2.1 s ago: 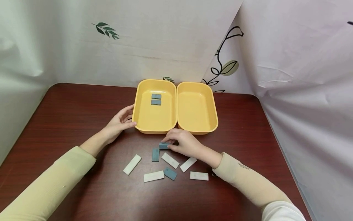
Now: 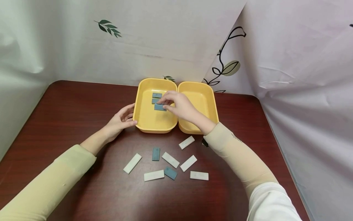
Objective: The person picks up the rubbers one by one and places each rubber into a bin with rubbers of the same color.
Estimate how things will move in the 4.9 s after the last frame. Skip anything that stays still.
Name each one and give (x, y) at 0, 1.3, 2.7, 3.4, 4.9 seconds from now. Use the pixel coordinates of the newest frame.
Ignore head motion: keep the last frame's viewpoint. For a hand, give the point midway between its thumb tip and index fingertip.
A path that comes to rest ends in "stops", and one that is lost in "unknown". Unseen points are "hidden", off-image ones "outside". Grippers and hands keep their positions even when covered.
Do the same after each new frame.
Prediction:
blue-gray rectangular rubber: (160, 107) (161, 100) (156, 108) stops
right hand: (157, 105) (158, 96) (152, 105) (153, 107) (153, 107)

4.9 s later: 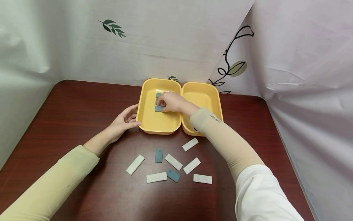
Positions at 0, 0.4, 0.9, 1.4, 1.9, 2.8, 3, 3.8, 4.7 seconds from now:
right hand: (157, 108) (156, 105) (155, 102) (157, 113) (157, 132) (155, 157) (154, 159) (154, 158) (157, 159)

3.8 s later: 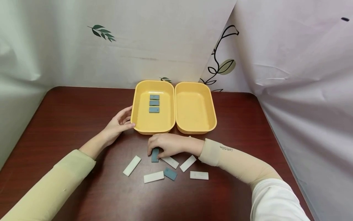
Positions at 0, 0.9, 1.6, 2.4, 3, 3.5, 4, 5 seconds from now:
blue-gray rectangular rubber: (155, 155) (157, 155) (154, 152) (153, 118) stops
right hand: (149, 159) (152, 159) (149, 153) (149, 117) stops

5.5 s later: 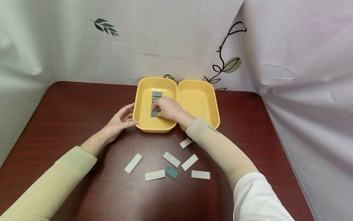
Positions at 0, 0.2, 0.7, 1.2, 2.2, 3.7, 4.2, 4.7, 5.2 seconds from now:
right hand: (150, 113) (150, 113) (150, 112) (151, 113) (163, 135) (169, 175) (168, 175) stops

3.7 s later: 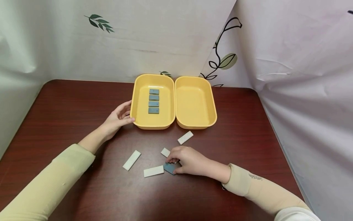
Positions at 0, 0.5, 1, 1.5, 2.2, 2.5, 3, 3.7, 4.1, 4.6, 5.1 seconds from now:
blue-gray rectangular rubber: (170, 169) (170, 168) (170, 169) (171, 169) (170, 170) (169, 170) (167, 156) (164, 127) (161, 120) (156, 118) (155, 118)
right hand: (167, 171) (165, 171) (164, 171) (164, 173) (165, 174) (165, 172) (164, 157) (159, 127) (156, 119) (150, 117) (148, 116)

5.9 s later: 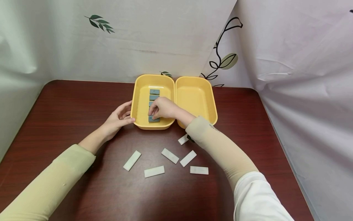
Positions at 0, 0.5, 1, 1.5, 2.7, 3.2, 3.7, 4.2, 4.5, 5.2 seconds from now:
right hand: (147, 117) (147, 118) (148, 117) (148, 118) (147, 113) (155, 105) (179, 96) (206, 93) (215, 97) (216, 105)

